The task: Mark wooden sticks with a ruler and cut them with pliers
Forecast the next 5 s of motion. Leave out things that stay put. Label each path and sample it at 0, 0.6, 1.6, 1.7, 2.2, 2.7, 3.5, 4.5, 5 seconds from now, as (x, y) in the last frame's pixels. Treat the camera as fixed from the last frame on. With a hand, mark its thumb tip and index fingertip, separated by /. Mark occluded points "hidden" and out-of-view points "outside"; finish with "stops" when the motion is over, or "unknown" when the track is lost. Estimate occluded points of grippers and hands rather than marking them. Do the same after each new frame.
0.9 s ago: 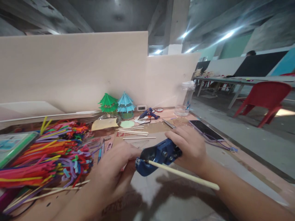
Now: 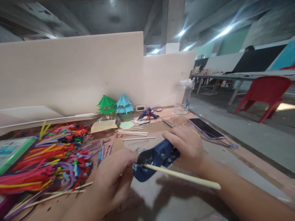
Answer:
blue cutting pliers: (159, 158) (160, 161) (161, 161) (161, 161) (159, 159) (160, 159) (151, 145) (142, 150) (143, 150)
long wooden stick: (181, 176) (184, 197) (183, 195) (182, 195) (183, 188) (185, 191) (146, 132) (132, 136) (134, 135)
left hand: (131, 166)/(143, 169) (135, 167)/(145, 173) (134, 166)/(146, 173) (135, 166)/(146, 174) (134, 165)/(145, 169) (136, 166)/(149, 167) (134, 150)/(132, 125) (129, 148)/(134, 135) (128, 149)/(134, 136)
right hand: (168, 143)/(160, 139) (171, 141)/(164, 139) (169, 143)/(162, 139) (169, 143)/(162, 139) (169, 143)/(161, 137) (168, 143)/(161, 137) (149, 154)/(151, 152) (138, 165)/(149, 165) (139, 165)/(149, 168)

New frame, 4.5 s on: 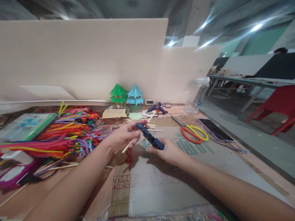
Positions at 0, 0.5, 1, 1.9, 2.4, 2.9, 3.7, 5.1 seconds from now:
blue cutting pliers: (151, 138) (153, 138) (153, 139) (161, 128) (153, 163) (152, 152) (142, 155) (155, 151)
short wooden stick piece: hidden hidden hidden (126, 141) (179, 113) (171, 123) stops
left hand: (143, 132)/(148, 123) (143, 133)/(148, 123) (144, 134)/(150, 123) (143, 127)/(144, 118) (180, 118)/(178, 118) (175, 113)/(173, 112) (150, 122)/(147, 121) (138, 138)/(143, 140)
right hand: (146, 150)/(157, 151) (148, 150)/(157, 154) (146, 150)/(160, 156) (165, 136)/(164, 133) (164, 154)/(158, 143) (165, 148)/(159, 136) (152, 155)/(151, 145) unknown

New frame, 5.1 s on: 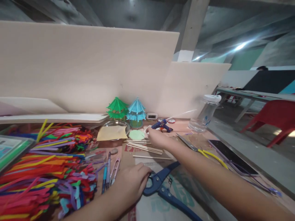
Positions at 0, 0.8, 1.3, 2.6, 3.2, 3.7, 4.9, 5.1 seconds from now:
blue cutting pliers: (164, 186) (164, 186) (164, 186) (164, 186) (163, 173) (177, 164) (178, 181) (181, 185)
long wooden stick: (152, 158) (152, 158) (151, 171) (156, 138) (148, 144) (156, 140) (193, 195) (202, 207)
left hand: (146, 175)/(151, 176) (143, 166)/(150, 165) (159, 148)/(168, 146) (150, 156)/(152, 150) (168, 191)/(159, 171) (164, 185)/(160, 180) (165, 204)/(173, 212) (166, 210)/outside

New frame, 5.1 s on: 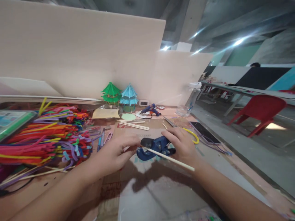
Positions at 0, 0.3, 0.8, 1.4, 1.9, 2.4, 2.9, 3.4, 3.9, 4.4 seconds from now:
blue cutting pliers: (157, 147) (158, 149) (160, 150) (164, 150) (168, 151) (173, 156) (170, 151) (150, 146) (150, 145) (158, 157)
long wooden stick: (169, 158) (175, 168) (183, 181) (181, 184) (185, 190) (172, 197) (191, 174) (138, 143) (134, 135) (177, 168)
left hand: (137, 147)/(140, 156) (140, 149)/(139, 162) (140, 154)/(142, 169) (139, 155)/(142, 169) (142, 157)/(144, 173) (134, 166)/(150, 180) (146, 162)/(154, 155) (139, 144)/(147, 131) (136, 139)/(143, 128) (142, 161)/(156, 134)
right hand: (165, 144)/(160, 134) (168, 143)/(162, 136) (169, 146)/(163, 136) (173, 144)/(165, 138) (171, 150)/(169, 141) (171, 144)/(173, 145) (165, 150)/(168, 146) (148, 159)/(157, 163) (149, 158)/(153, 159) (156, 156)/(155, 142)

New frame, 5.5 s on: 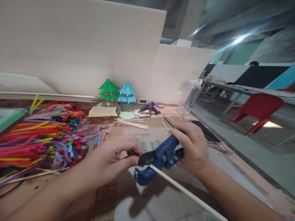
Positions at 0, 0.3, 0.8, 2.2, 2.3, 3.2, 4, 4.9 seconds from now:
blue cutting pliers: (161, 158) (162, 158) (163, 158) (164, 159) (164, 159) (164, 157) (164, 158) (166, 162)
long wooden stick: (187, 192) (186, 192) (189, 191) (189, 189) (189, 187) (187, 183) (188, 185) (192, 199)
left hand: (141, 155)/(139, 166) (140, 156)/(138, 165) (141, 157)/(141, 165) (142, 160)/(140, 168) (142, 159)/(139, 168) (142, 159)/(139, 166) (142, 160)/(139, 168) (143, 164)/(140, 172)
right hand: (169, 145)/(166, 132) (170, 144)/(167, 132) (172, 144)/(167, 132) (174, 143)/(169, 134) (174, 142)/(169, 133) (175, 142)/(169, 132) (174, 142)/(169, 133) (180, 141)/(173, 138)

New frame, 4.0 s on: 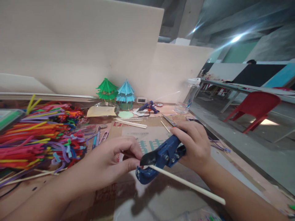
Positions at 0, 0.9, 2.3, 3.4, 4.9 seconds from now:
blue cutting pliers: (163, 157) (165, 161) (165, 167) (147, 149) (141, 158)
long wooden stick: (186, 183) (190, 197) (184, 200) (129, 154) hidden
left hand: (140, 160)/(137, 168) (141, 163)/(139, 171) (142, 166)/(139, 174) (134, 153)/(144, 135) (134, 105)/(133, 106)
right hand: (172, 140)/(168, 132) (179, 140)/(171, 137) (176, 143)/(172, 143) (143, 165)/(155, 166) (147, 155)/(147, 151)

